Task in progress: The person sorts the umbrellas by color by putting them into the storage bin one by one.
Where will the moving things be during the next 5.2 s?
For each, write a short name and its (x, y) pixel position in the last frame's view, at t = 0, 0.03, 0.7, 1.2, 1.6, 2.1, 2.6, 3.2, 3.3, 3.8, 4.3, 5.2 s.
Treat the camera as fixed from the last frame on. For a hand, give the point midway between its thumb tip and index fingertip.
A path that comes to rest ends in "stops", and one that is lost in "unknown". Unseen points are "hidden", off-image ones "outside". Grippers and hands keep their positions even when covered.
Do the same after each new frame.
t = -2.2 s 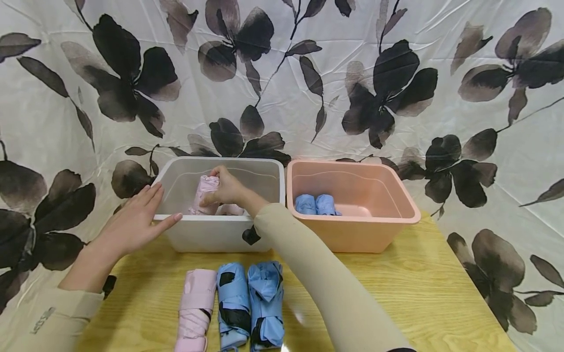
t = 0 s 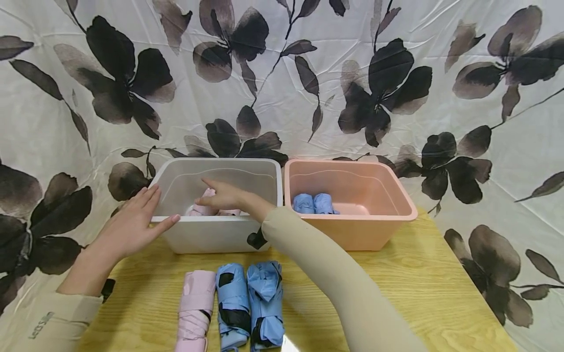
crumpled blue folded umbrella: (266, 304) (266, 304) (266, 304) (266, 304) (266, 304) (265, 304) (264, 304) (276, 298) (281, 296) (310, 264) (357, 217) (368, 174)
right hand: (192, 188) (192, 187) (222, 190) (256, 230) (265, 260) (261, 272) (259, 274) (272, 270) (278, 267) (311, 241) (362, 202) (368, 158)

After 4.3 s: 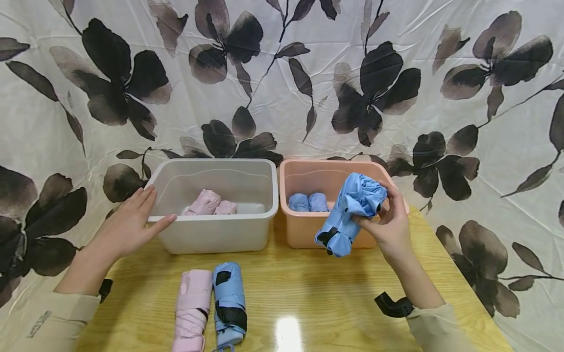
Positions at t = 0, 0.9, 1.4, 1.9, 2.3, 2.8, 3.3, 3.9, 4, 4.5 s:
crumpled blue folded umbrella: (350, 213) (361, 172) (346, 182) (338, 192) (337, 196) (335, 199) stops
right hand: (355, 199) (361, 157) (341, 167) (332, 181) (330, 191) (329, 195) (331, 192) (322, 179) (317, 184) (288, 213)

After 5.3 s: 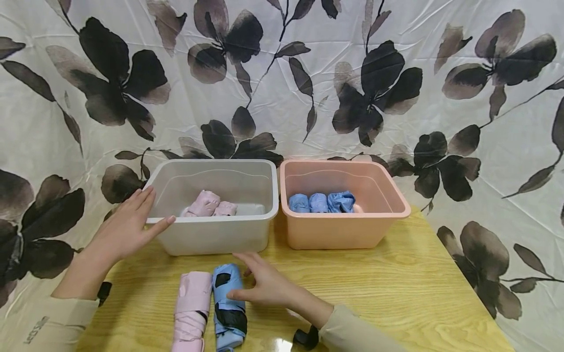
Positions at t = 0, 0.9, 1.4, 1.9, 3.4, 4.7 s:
blue folded umbrella: (230, 306) (230, 306) (234, 304) (248, 289) (384, 177) (358, 195)
right hand: (223, 271) (215, 281) (219, 280) (239, 266) (383, 166) (347, 188)

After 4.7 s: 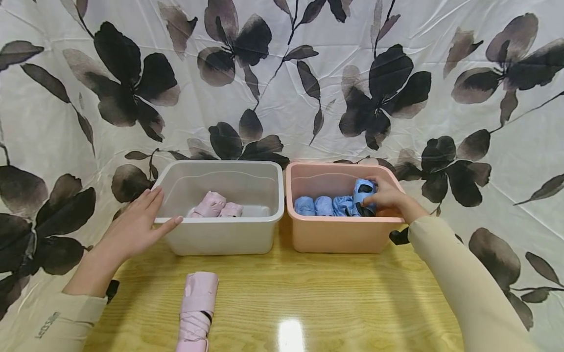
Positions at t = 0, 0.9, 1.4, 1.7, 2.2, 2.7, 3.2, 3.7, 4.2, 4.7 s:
left hand: (165, 204) (166, 203) (166, 204) (166, 203) (165, 202) (163, 202) (157, 225) (188, 261) (202, 280) (205, 282)
right hand: (354, 191) (351, 196) (358, 179) (380, 183) (390, 196) stops

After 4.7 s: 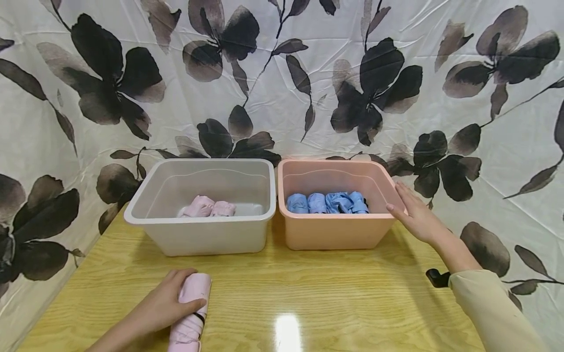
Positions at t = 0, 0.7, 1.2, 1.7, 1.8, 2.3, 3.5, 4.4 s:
pink folded umbrella with black stripe: (189, 314) (192, 310) (196, 292) (196, 250) (197, 238) (209, 183) (250, 194) (254, 204)
left hand: (196, 284) (196, 279) (193, 260) (183, 226) (183, 215) (187, 166) (243, 181) unknown

